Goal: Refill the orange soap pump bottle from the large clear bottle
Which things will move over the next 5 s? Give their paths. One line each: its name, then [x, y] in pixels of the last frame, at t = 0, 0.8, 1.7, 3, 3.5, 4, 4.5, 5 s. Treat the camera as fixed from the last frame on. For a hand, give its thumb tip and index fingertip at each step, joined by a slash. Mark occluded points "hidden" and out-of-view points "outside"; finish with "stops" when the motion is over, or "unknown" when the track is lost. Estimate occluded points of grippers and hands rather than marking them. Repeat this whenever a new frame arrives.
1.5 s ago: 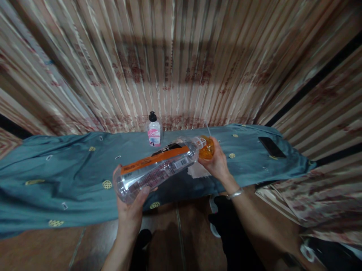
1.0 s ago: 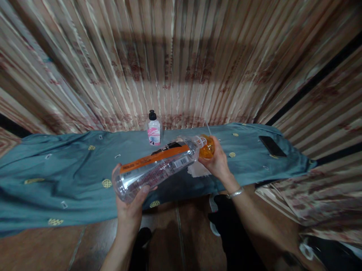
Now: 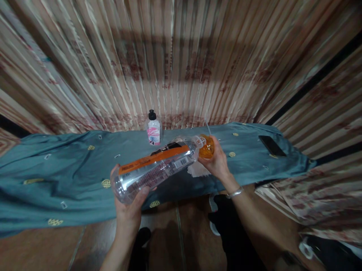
left hand: [149, 184]/[119, 166] [148, 184]/[120, 165] [149, 184]/[119, 165] [148, 185]/[120, 165] [147, 185]/[119, 165] [147, 187]/[119, 167] [137, 188]/[117, 167] [140, 187]/[126, 167]

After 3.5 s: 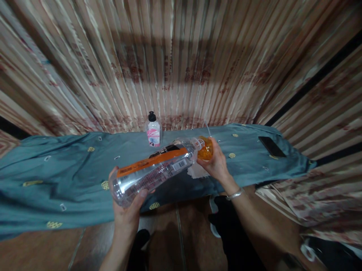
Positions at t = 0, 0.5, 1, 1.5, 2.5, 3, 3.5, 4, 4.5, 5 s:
left hand: [146, 187]/[119, 167] [147, 189]/[118, 168] [136, 190]/[117, 168] [139, 188]/[125, 168] [138, 187]/[129, 169] [138, 188]/[127, 169] [138, 190]/[127, 168] [137, 190]/[125, 168] stops

